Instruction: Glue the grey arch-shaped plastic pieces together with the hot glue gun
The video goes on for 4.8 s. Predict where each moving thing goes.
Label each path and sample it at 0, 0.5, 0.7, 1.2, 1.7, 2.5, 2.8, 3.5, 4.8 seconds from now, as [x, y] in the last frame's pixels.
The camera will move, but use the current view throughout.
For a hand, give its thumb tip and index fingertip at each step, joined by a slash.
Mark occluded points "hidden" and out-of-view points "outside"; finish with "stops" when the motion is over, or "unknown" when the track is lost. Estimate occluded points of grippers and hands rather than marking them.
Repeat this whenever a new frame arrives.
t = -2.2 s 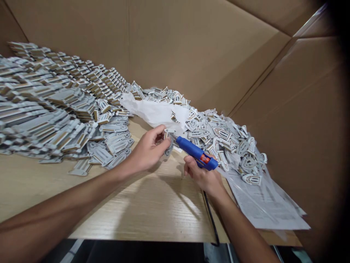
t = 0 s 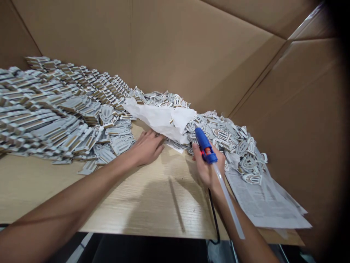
blue hot glue gun: [205, 145] [204, 145] [202, 145] [206, 146] [200, 144] [195, 146] [195, 146] [198, 146] [205, 145]
bunch of grey arch pieces: hidden hidden hidden hidden [170, 143] [175, 147] [175, 147] [172, 142] [174, 153]
left hand: [162, 145]/[164, 139] [161, 140]/[164, 139] [161, 140]/[167, 138] [161, 141]/[163, 139] [168, 144]/[168, 145] [177, 146]/[172, 150] [176, 147]/[172, 150] [170, 139]/[168, 143] [185, 156]/[183, 156]
right hand: [194, 144]/[197, 155] [193, 143]/[196, 153] [192, 144]/[195, 153] [196, 143]/[190, 159] [193, 139]/[190, 153] [193, 140]/[186, 157] [194, 140]/[186, 158] [198, 138]/[192, 158] [185, 151]/[197, 157]

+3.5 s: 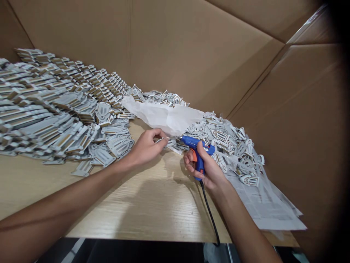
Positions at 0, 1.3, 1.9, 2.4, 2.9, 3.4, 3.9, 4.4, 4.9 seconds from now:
blue hot glue gun: [197, 148] [205, 147] [203, 147] [202, 147] [200, 147] [213, 144] [210, 152] [205, 153] [206, 154]
bunch of grey arch pieces: [171, 143] [173, 154] [180, 148] [179, 152] stops
left hand: [170, 140]/[167, 143] [184, 158]/[182, 157] [187, 154]/[180, 146] [185, 160]/[183, 151] [184, 158]/[181, 152] [182, 152]/[175, 149] [182, 148]/[176, 150] [183, 147]/[176, 152] [185, 149]/[177, 154]
right hand: [199, 140]/[191, 160] [185, 152]/[196, 159] unknown

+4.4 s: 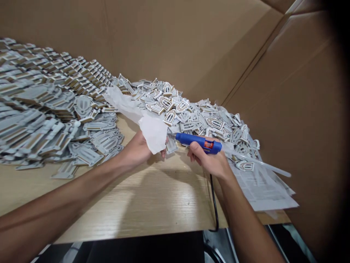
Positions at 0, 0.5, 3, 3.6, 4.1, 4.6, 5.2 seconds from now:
blue hot glue gun: [199, 143] [199, 144] [194, 144] [194, 144] [191, 148] [207, 142] [213, 135]
bunch of grey arch pieces: [171, 144] [171, 144] [169, 146] [169, 146] [168, 147] [167, 148] [147, 184]
left hand: [174, 139]/[167, 145] [176, 140]/[168, 147] [170, 143]/[163, 146] [171, 143]/[161, 143] [169, 142]/[160, 144] [169, 145]/[164, 143] [158, 184]/[157, 173]
right hand: [186, 141]/[190, 155] [185, 141]/[193, 155] [181, 144]/[192, 159] [182, 144]/[195, 158] [178, 147]/[196, 160] [192, 138]/[197, 153] [211, 125]/[199, 142]

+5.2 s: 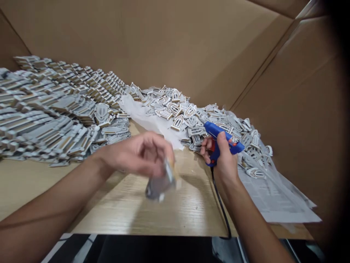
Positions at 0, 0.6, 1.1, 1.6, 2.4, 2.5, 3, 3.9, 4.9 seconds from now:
blue hot glue gun: [221, 140] [220, 138] [222, 137] [223, 135] [225, 133] [220, 136] [228, 133] [202, 153] [210, 154]
bunch of grey arch pieces: [161, 183] [99, 113] [100, 112] stops
torn white paper sheet: [150, 122] [150, 122] [150, 122] [159, 109] [153, 111] [150, 111] [145, 124] stops
left hand: [170, 183]/[169, 174] [104, 112]/[97, 114] [132, 123]/[130, 125] [159, 132]/[165, 116] [166, 136]/[164, 117] [161, 133]/[157, 118] [177, 146]/[177, 144] [173, 139]/[170, 143] [175, 143]/[174, 142]
right hand: [219, 130]/[207, 146] [220, 129]/[208, 148] [206, 135]/[205, 145] unknown

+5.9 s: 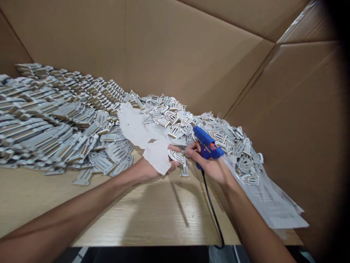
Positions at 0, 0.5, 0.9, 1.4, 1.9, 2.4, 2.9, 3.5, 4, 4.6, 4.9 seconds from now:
blue hot glue gun: [207, 144] [200, 146] [199, 146] [200, 146] [198, 146] [202, 145] [203, 144] [194, 147] [196, 148] [193, 149] [192, 150]
left hand: [182, 166]/[180, 152] [180, 163]/[180, 150] [177, 153]/[175, 158] [169, 152]/[168, 150] [177, 153]/[176, 157] [167, 153]/[165, 151] [184, 150]/[178, 156] [184, 160]/[177, 152] [183, 156]/[170, 150] [185, 163]/[183, 160] [184, 165]/[185, 159]
right hand: [186, 148]/[198, 153] [182, 151]/[190, 158] [182, 153]/[186, 159] [184, 152]/[192, 158] [183, 154]/[191, 157] [186, 152]/[196, 155] [186, 149]/[197, 153] [181, 154]/[187, 149] [182, 151]/[185, 153] [181, 153]/[183, 153] [181, 153]/[182, 155]

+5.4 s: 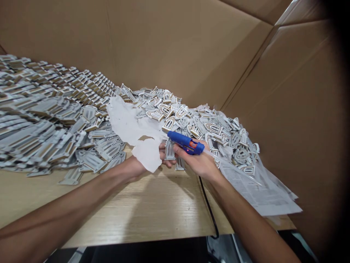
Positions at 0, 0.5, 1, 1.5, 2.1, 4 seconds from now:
blue hot glue gun: [186, 143] [185, 143] [185, 143] [190, 144] [188, 145] [194, 144]
bunch of grey arch pieces: [170, 150] [170, 148] [169, 145] [162, 141] [164, 142] hidden
left hand: [177, 158]/[180, 153] [178, 161]/[178, 155] [181, 158]/[179, 152] [170, 138]/[168, 140] [171, 140]/[166, 143] unknown
right hand: [174, 147]/[176, 151] [172, 146]/[177, 151] [169, 147]/[176, 146] [177, 145]/[188, 154] [175, 146]/[184, 153] [180, 144]/[191, 156]

